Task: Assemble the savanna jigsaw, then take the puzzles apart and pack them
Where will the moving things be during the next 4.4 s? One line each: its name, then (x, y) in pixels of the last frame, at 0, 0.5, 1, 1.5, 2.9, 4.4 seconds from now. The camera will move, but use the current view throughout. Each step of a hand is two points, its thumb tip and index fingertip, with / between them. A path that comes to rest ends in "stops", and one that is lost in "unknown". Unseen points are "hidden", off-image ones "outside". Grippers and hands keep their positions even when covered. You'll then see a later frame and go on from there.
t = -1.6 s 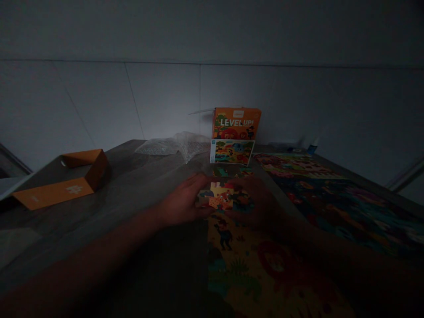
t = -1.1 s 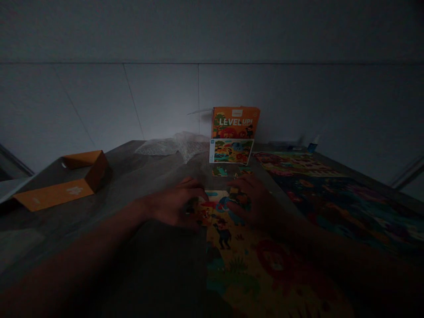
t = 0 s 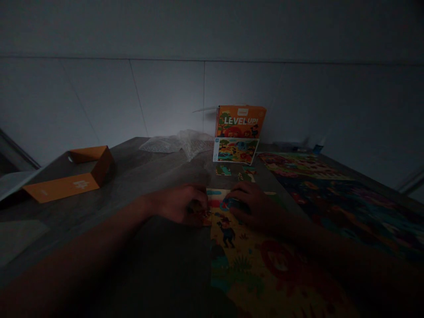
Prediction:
left hand: (199, 225)/(206, 217) (199, 226)/(206, 218) (199, 226)/(206, 218) (201, 226)/(206, 219) (206, 225)/(210, 219) (202, 211)/(199, 214)

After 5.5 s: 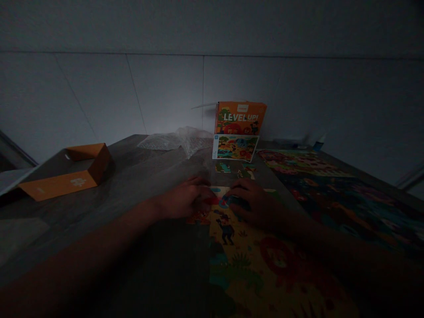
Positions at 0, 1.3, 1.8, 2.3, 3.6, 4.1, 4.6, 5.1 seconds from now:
left hand: (208, 206)/(216, 202) (213, 208)/(229, 191) (216, 211)/(239, 197) (219, 215)/(240, 200) (199, 190)/(207, 175) (200, 191)/(207, 175) (203, 193)/(212, 177) (220, 204)/(227, 190)
right hand: (232, 204)/(226, 198) (238, 202)/(235, 182) (236, 210)/(231, 186) (235, 213)/(230, 188) (241, 198)/(243, 181) (242, 198)/(240, 182) (244, 193)/(237, 178) (241, 195)/(234, 176)

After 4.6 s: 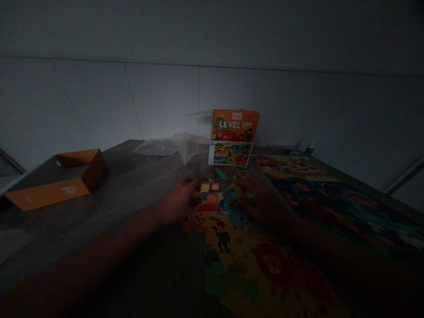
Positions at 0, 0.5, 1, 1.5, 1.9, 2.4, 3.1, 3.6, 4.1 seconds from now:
left hand: (200, 200)/(209, 183) (217, 211)/(223, 196) (201, 194)/(207, 179) (201, 195)/(207, 180) (201, 195)/(204, 184) (202, 196)/(204, 185) (206, 197)/(211, 189) (213, 206)/(213, 186) (214, 205)/(220, 203)
right hand: (240, 199)/(233, 184) (236, 201)/(229, 182) (239, 203)/(238, 179) (238, 204)/(238, 180) (237, 205)/(238, 180) (242, 196)/(231, 185) (245, 193)/(236, 191) (236, 200)/(229, 189) (230, 215)/(223, 190)

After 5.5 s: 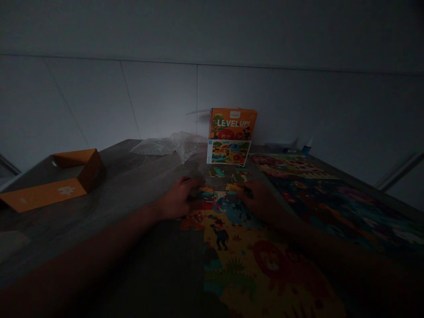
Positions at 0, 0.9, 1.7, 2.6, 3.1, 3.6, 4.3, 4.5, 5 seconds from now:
yellow and blue water jigsaw piece: (205, 192) (203, 190) (201, 189) (217, 200) (217, 201) (216, 207) stops
left hand: (203, 202)/(205, 185) (196, 198)/(202, 180) (197, 198)/(201, 179) (210, 204)/(221, 182) (206, 205)/(213, 195) (207, 218)/(213, 215) (217, 230)/(221, 202) (217, 231)/(221, 199) (214, 224)/(218, 205)
right hand: (238, 191)/(236, 189) (241, 188)/(235, 185) (238, 193)/(236, 187) (228, 205)/(224, 194) (225, 210)/(224, 200) (228, 207)/(222, 206) (225, 218)/(220, 196) (226, 215)/(221, 195) (229, 216)/(221, 200)

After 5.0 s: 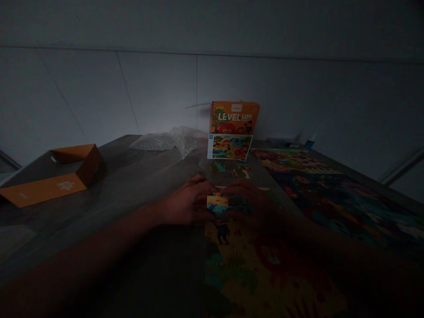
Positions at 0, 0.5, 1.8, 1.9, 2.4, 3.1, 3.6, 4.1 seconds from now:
yellow and blue water jigsaw piece: (217, 205) (217, 205) (193, 236) (193, 237) (194, 239) stops
left hand: (215, 218)/(219, 200) (215, 220)/(219, 201) (199, 231)/(198, 222) (197, 235)/(202, 217) (190, 253)/(213, 227) (187, 252)/(208, 235) (190, 251)/(208, 231) (195, 245)/(216, 206)

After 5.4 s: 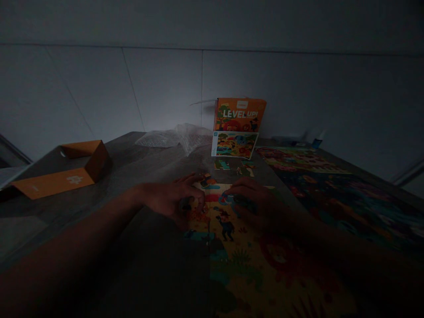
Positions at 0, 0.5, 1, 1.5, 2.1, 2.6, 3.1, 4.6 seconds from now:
left hand: (183, 231)/(199, 211) (184, 230)/(202, 213) (184, 230)/(201, 213) (183, 232)/(200, 214) (188, 175)/(184, 179) (190, 244)/(193, 221) (196, 261)/(209, 227) (200, 251)/(204, 229)
right hand: (237, 206)/(226, 197) (232, 235)/(216, 235) (230, 242)/(211, 240) (231, 246)/(214, 243) (231, 241)/(212, 243) (235, 210)/(226, 215) (237, 203)/(227, 204) (229, 219)/(223, 223)

